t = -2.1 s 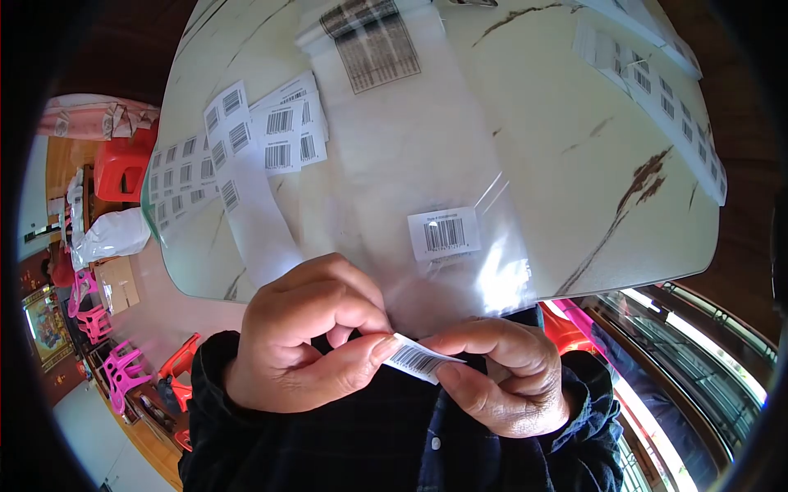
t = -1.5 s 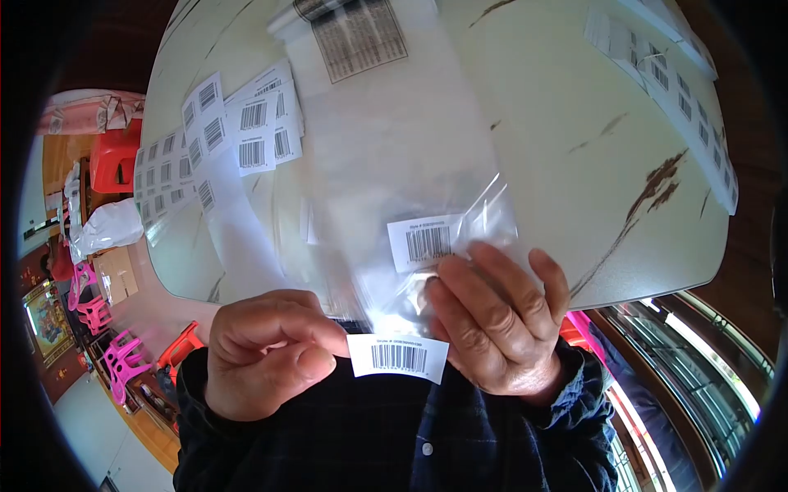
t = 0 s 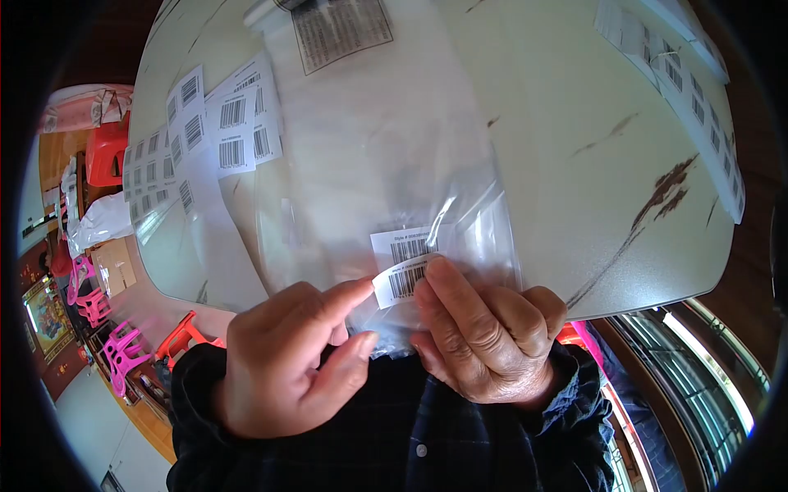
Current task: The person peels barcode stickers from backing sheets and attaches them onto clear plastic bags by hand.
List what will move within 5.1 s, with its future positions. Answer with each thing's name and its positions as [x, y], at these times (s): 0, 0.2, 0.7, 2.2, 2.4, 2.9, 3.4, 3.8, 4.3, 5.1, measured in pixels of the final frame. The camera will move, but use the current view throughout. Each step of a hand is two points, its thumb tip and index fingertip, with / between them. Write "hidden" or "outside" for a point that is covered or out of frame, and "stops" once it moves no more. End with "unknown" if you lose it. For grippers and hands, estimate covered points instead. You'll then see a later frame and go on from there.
white barcode sticker: [406, 282] [407, 281] [414, 282] [416, 306] [416, 303] [420, 282] [426, 277] stops
clear plastic bag: [385, 166] [384, 167] [386, 163] [378, 157] [380, 155] [392, 137] [351, 136] stops
clear plastic bag: hidden hidden hidden hidden hidden outside outside outside outside [357, 156]
left hand: [369, 342]/[368, 284] [337, 315]/[327, 258] [370, 321]/[381, 288] [361, 321]/[387, 328] [363, 323]/[385, 327] [373, 306]/[388, 269] [260, 318]/[229, 302] [227, 291]/[208, 263] [233, 287]/[213, 259] [311, 220]/[298, 168]
right hand: [428, 321]/[422, 287] [426, 320]/[423, 286] [437, 320]/[430, 309] [548, 335]/[556, 210] [501, 349]/[538, 224] [527, 324]/[558, 285] [372, 257]/[350, 75] outside outside [412, 227]/[383, 183]

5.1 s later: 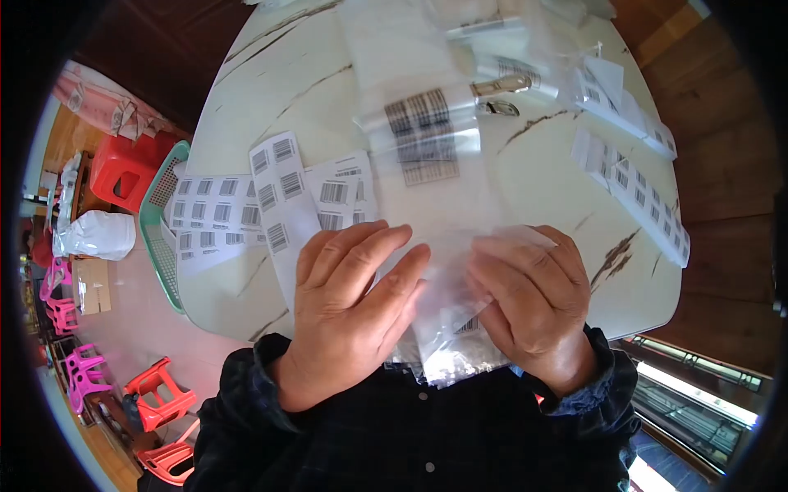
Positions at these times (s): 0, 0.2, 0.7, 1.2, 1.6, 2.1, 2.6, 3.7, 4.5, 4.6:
white barcode sticker: [277, 237] [277, 237] [277, 237] [277, 237] [277, 237] [278, 236] [308, 292] [305, 326] [301, 344] [297, 345]
white barcode sticker: [292, 184] [292, 184] [292, 184] [292, 184] [292, 184] [292, 183] [330, 238] [337, 271] [339, 303] [326, 294]
narrow sticker backing strip: [293, 232] [293, 232] [293, 232] [293, 232] [293, 232] [296, 242] [330, 309] [330, 340] [329, 358] [321, 357]
clear plastic bag: [449, 246] [451, 249] [449, 263] [452, 260] [445, 250] stops
left hand: [410, 280]/[426, 248] [412, 290]/[430, 284] [412, 324]/[429, 332] [415, 334]/[435, 339] [413, 350]/[429, 346] [348, 349]/[341, 325] [349, 415]/[348, 412] [317, 373]/[311, 341] [306, 364]/[303, 350] [298, 365]/[298, 353]
right hand: [481, 283]/[482, 261] [499, 304]/[517, 278] [491, 349]/[490, 331] [488, 356]/[496, 344] [489, 347]/[496, 342] [492, 413]/[491, 407] [355, 398]/[318, 353] [329, 384]/[307, 360] [328, 394]/[306, 371] [325, 400]/[303, 368]

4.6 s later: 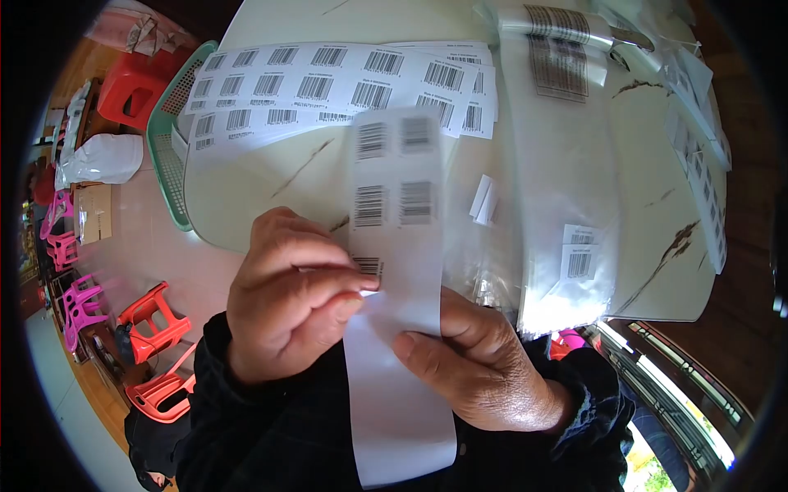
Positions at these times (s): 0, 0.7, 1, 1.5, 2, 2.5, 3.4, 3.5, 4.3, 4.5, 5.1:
white barcode sticker: [367, 272] [222, 234] [236, 262] [440, 280] [555, 326] [563, 344] [604, 269] [600, 268] [589, 254] [591, 253] [567, 254]
white barcode sticker: [417, 203] [397, 150] [405, 70] stops
narrow sticker backing strip: [396, 293] [378, 264] [368, 139] [364, 124] stops
left hand: [367, 303]/[370, 285] [164, 224]/[207, 220] [183, 271]/[228, 255] [421, 337]/[424, 292] [514, 351]/[495, 286] [516, 367]/[482, 342] [569, 284]/[567, 247] [567, 281]/[560, 247] [556, 267]/[548, 234] [556, 271]/[549, 235] [551, 293]/[554, 227]
right hand: [400, 356]/[369, 307] [381, 320]/[375, 208] [372, 265]/[412, 147] [445, 380]/[488, 254] [527, 377]/[578, 286] [548, 384]/[564, 316] [559, 303]/[563, 300] [559, 306]/[561, 305] [564, 306]/[567, 302] [571, 298]/[579, 291] [552, 303]/[562, 268]

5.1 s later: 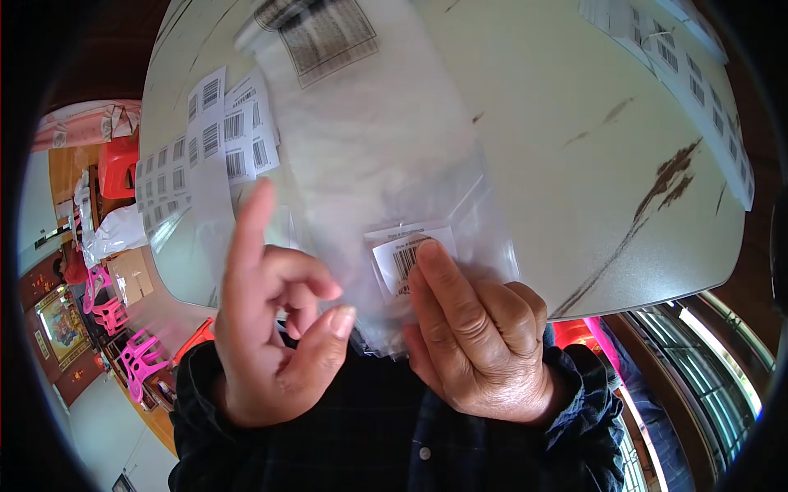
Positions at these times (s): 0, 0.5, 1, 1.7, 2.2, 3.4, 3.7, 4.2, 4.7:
clear plastic bag: [379, 172] [380, 164] [351, 151] [351, 151] [351, 151] [351, 151] hidden hidden hidden
clear plastic bag: hidden hidden outside outside outside [333, 8] [416, 124] [352, 203] [342, 189]
left hand: [361, 323]/[349, 242] [385, 285]/[402, 246] [300, 303]/[279, 270] [229, 278]/[207, 249] [229, 275]/[208, 247] [269, 278]/[215, 136] [300, 278]/[242, 133] [321, 274]/[320, 255] [325, 275]/[332, 266]
right hand: [426, 317]/[416, 277] [425, 328]/[442, 274] [447, 329]/[460, 265] outside outside [402, 221]/[360, 236] [429, 248]/[412, 259] [426, 304]/[434, 282] [376, 288]/[367, 278]

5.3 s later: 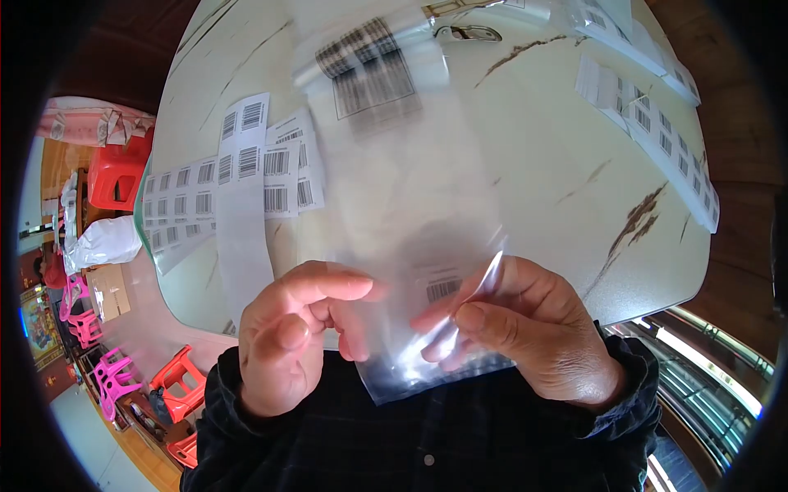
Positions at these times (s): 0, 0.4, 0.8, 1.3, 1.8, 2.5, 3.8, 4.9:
white barcode sticker: [248, 161] [248, 161] [248, 161] [248, 161] [248, 161] [299, 303] [291, 350] [268, 328]
narrow sticker backing strip: [240, 209] [240, 209] [240, 209] [240, 209] [241, 215] [297, 342] [307, 371] [309, 367]
left hand: [312, 328]/[358, 273] [364, 338]/[372, 298] [384, 343]/[401, 311] [384, 347]/[407, 319] [276, 321]/[267, 297] [308, 455]/[296, 443] [294, 369]/[287, 358] [235, 344]/[237, 338]
right hand: [465, 320]/[452, 307] [465, 330]/[457, 322] [496, 367]/[512, 368] [451, 341]/[489, 300] [470, 371]/[487, 338] [295, 365]/[273, 338] [309, 398]/[286, 372] [294, 394]/[266, 350]

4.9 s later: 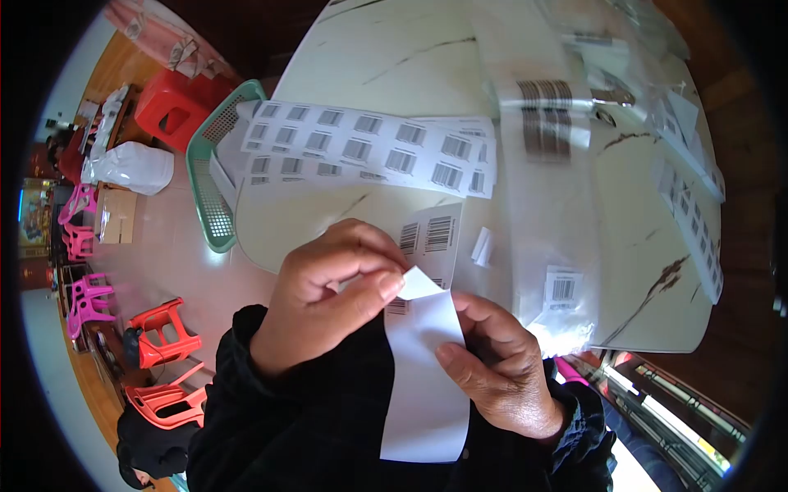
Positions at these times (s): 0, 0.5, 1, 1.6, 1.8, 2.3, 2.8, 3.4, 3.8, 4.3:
white barcode sticker: [419, 284] [370, 238] [344, 247] [225, 289] [255, 286] [384, 276] [533, 324] [527, 337] [593, 304] [624, 290]
narrow sticker backing strip: [427, 335] [412, 325] [396, 282] [441, 176] [428, 190] [399, 196] stops
clear plastic bag: [554, 224] [554, 224] [554, 224] [554, 224] [554, 224] [554, 224] [554, 224] [556, 233] [524, 231] [533, 229]
left hand: [396, 288]/[403, 282] [334, 241]/[349, 241] [329, 268]/[330, 257] [239, 322]/[259, 307] [261, 303]/[264, 293] [373, 295]/[374, 285] [451, 346]/[457, 320] [462, 335]/[447, 324] [508, 329]/[507, 318] [528, 347]/[539, 313]
right hand: [432, 353]/[432, 301] [431, 337]/[431, 257] [404, 269]/[404, 200] [453, 251]/[480, 150] [430, 178]/[477, 117] [377, 352]/[386, 267] [467, 381]/[465, 318] [544, 368]/[567, 331] [558, 312]/[565, 304] [565, 320]/[568, 315]

